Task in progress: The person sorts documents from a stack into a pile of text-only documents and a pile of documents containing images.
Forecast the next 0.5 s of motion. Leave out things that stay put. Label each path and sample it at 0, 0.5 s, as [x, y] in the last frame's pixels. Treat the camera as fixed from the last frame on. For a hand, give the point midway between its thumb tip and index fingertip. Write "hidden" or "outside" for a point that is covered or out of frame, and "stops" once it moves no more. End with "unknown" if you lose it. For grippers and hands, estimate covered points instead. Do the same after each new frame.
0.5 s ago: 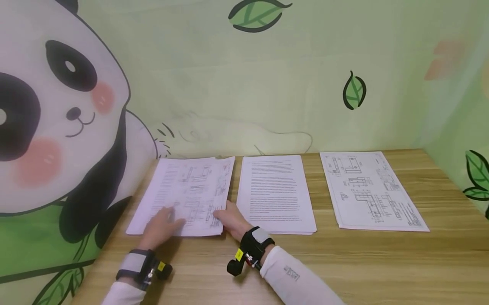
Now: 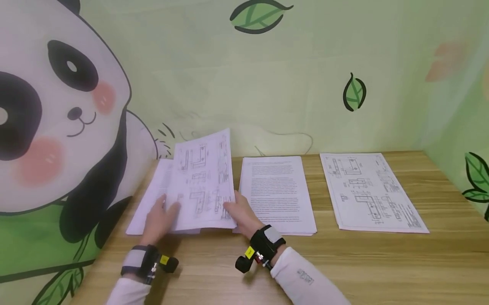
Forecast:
technical drawing sheet: [202, 182] [223, 169]
left hand: [174, 194] [194, 184]
right hand: [223, 193] [246, 181]

